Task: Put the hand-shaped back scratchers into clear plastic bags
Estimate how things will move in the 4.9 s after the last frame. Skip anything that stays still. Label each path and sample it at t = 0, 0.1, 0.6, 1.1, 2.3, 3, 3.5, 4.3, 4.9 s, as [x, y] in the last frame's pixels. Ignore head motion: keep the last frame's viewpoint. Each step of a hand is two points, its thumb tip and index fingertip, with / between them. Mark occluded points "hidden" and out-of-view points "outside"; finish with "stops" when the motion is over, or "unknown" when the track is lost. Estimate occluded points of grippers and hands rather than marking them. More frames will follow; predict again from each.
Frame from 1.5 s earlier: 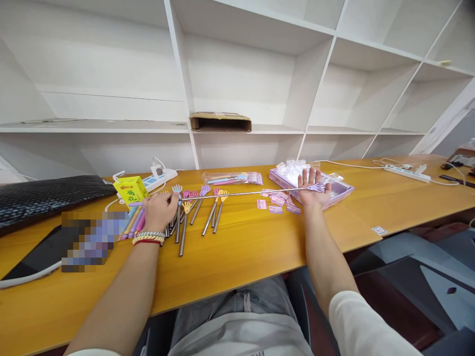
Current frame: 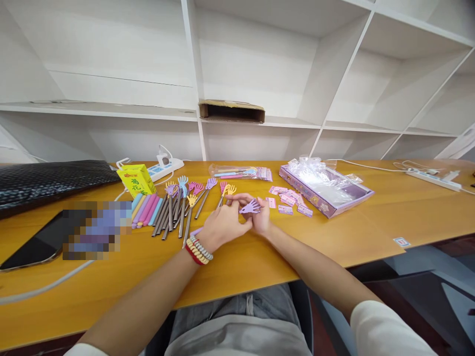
purple hand-shaped telescopic back scratcher: [225, 220] [225, 218] [227, 213] [223, 231] [224, 233] [226, 234] [225, 233] [225, 235] [227, 227]
clear plastic bag: hidden hidden hidden hidden hidden hidden [337, 189] [264, 179] [265, 188]
left hand: [249, 219]/[240, 209] [248, 218]/[240, 208] [236, 209]/[237, 207] [237, 214]/[239, 206] [239, 224]/[237, 224] [238, 226]/[238, 224] [239, 227]/[238, 224] [240, 227]/[239, 224] [242, 214]/[246, 215]
right hand: [257, 195]/[237, 201] [256, 194]/[234, 200] [262, 198]/[261, 201] [272, 199]/[273, 199] [272, 194]/[272, 191] [325, 192]/[331, 187] [326, 196]/[332, 194] [264, 186]/[267, 182] [258, 196]/[262, 190]

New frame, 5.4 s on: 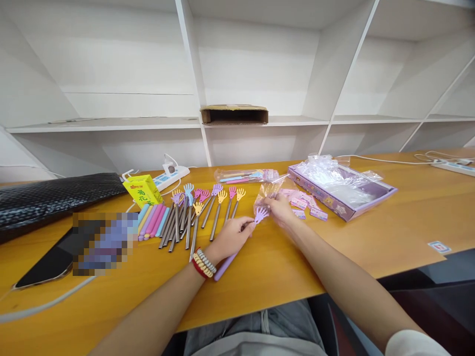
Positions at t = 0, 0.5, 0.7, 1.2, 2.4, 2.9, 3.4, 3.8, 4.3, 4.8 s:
purple hand-shaped telescopic back scratcher: [240, 238] [238, 234] [238, 236] [238, 236] [238, 233] [236, 231] [237, 228] [244, 222] [243, 223] [246, 218]
clear plastic bag: [272, 192] [275, 193] [275, 193] [275, 195] [279, 195] [278, 195] [278, 196] [280, 195] [280, 195] [278, 200]
left hand: [256, 223]/[258, 229] [251, 219]/[252, 225] [251, 219]/[250, 231] [251, 219]/[251, 232] [252, 217]/[244, 235] [250, 216]/[242, 234] [251, 217]/[247, 226] stops
right hand: [261, 202]/[265, 200] [265, 195]/[266, 194] [267, 193]/[264, 193] [274, 188]/[266, 190] [268, 190]/[256, 194] [259, 195]/[250, 201] [258, 198]/[254, 200] [261, 196]/[257, 198] [268, 189]/[256, 197] [259, 197]/[251, 202]

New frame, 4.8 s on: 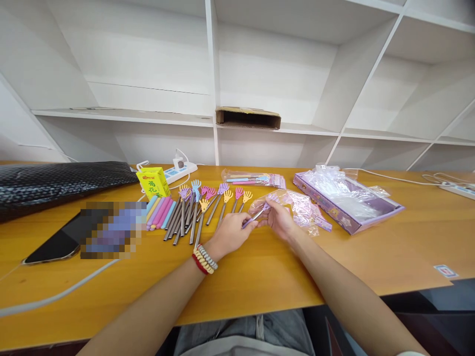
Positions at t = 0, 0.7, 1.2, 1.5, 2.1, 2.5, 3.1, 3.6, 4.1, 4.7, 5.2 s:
purple hand-shaped telescopic back scratcher: [252, 220] [252, 220] [268, 217] [266, 215] [265, 208] [264, 208] [267, 210] [271, 220] [268, 214] [266, 212] [267, 206]
clear plastic bag: [285, 205] [285, 203] [304, 199] [304, 198] [290, 200] [284, 198] [273, 196] [263, 202] [264, 204] [266, 205] [267, 194]
left hand: [256, 222]/[253, 227] [257, 222]/[253, 228] [260, 238]/[255, 234] [257, 231]/[250, 234] [254, 221]/[255, 215] [251, 221]/[250, 202] [260, 225]/[255, 209] [255, 223]/[252, 213] [269, 242]/[263, 232] [261, 230]/[263, 223] [260, 230]/[265, 217]
right hand: [266, 200]/[258, 204] [266, 201]/[263, 204] [286, 188]/[284, 193] [285, 189]/[283, 194] [271, 198]/[266, 204] [268, 200]/[261, 209] [264, 204]/[262, 215] [263, 214]/[271, 221] unknown

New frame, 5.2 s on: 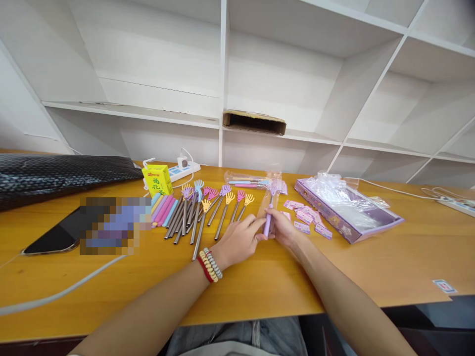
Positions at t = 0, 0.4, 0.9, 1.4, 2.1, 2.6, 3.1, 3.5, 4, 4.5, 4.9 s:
purple hand-shaped telescopic back scratcher: [270, 210] [266, 206] [263, 208] [254, 220] [235, 203] [236, 203] [234, 200] [235, 200] [232, 198] [234, 197] [241, 197]
clear plastic bag: [271, 198] [268, 197] [264, 204] [256, 220] [232, 198] [233, 199] [230, 196] [230, 196] [229, 195] [229, 192] [238, 191]
left hand: [262, 234]/[267, 221] [261, 231]/[261, 223] [259, 228]/[258, 224] [253, 210]/[250, 212] [243, 203]/[241, 203] [242, 203]/[240, 203] [243, 206]/[238, 203] [248, 207]/[239, 202] [243, 204]/[236, 199] [247, 207]/[239, 199] [254, 213]/[248, 202]
right hand: [264, 210]/[266, 222] [260, 214]/[259, 228] [257, 218]/[254, 229] [263, 236]/[261, 247] [253, 238]/[250, 209] [254, 230]/[250, 208] [256, 225]/[250, 220] [254, 227]/[250, 223] [267, 232]/[255, 215] [257, 230]/[258, 227] [255, 231]/[255, 229]

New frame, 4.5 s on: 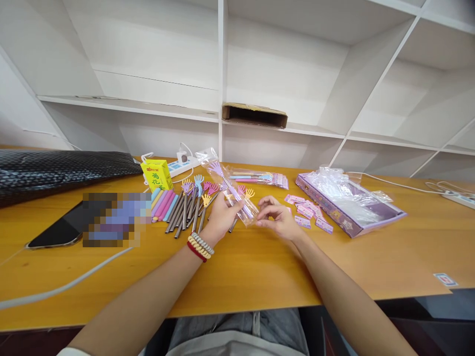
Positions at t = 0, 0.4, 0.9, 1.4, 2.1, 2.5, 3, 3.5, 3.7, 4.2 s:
purple hand-shaped telescopic back scratcher: [233, 192] [240, 192] [247, 188] [247, 188] [251, 190] [253, 189] [257, 186] [254, 186] [254, 187] [259, 198]
clear plastic bag: [229, 187] [237, 186] [244, 182] [245, 182] [249, 180] [253, 185] [260, 175] [257, 177] [256, 179] [264, 191]
left hand: [247, 201]/[238, 194] [254, 208]/[248, 196] [253, 213]/[250, 197] [255, 220]/[254, 221] [257, 219]/[246, 191] [259, 218]/[256, 200] [260, 219]/[262, 205] [253, 211]/[252, 202] [252, 212]/[251, 202] [252, 217]/[254, 208]
right hand: [257, 224]/[257, 221] [255, 225]/[254, 224] [256, 223]/[258, 218] [255, 221]/[257, 219] [257, 218]/[257, 211] [259, 215]/[263, 215] [257, 217]/[264, 217] [270, 214]/[266, 213] [283, 209]/[281, 204] [282, 209]/[288, 206]

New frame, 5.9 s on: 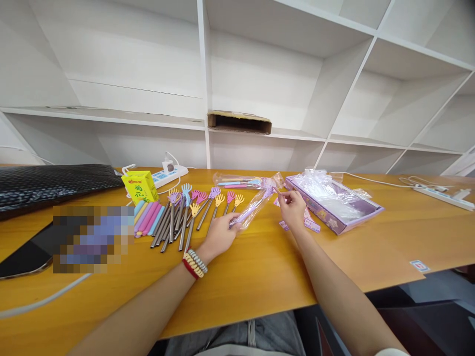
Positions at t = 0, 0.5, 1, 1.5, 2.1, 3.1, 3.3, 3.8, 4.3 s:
small pink and purple label card: [283, 196] [288, 188] [293, 185] [298, 186] [291, 190] [298, 191] [298, 192] [294, 195] [290, 195]
left hand: [241, 225]/[243, 215] [241, 225]/[246, 217] [237, 221]/[242, 213] [236, 221]/[241, 213] stops
right hand: [283, 195]/[281, 197] [292, 193]/[291, 194] [294, 189]/[298, 194] [297, 188]/[303, 193] [290, 193]/[294, 190] [296, 193]/[298, 193] [295, 193]/[299, 196] [293, 196]/[298, 197] [285, 197]/[293, 194]

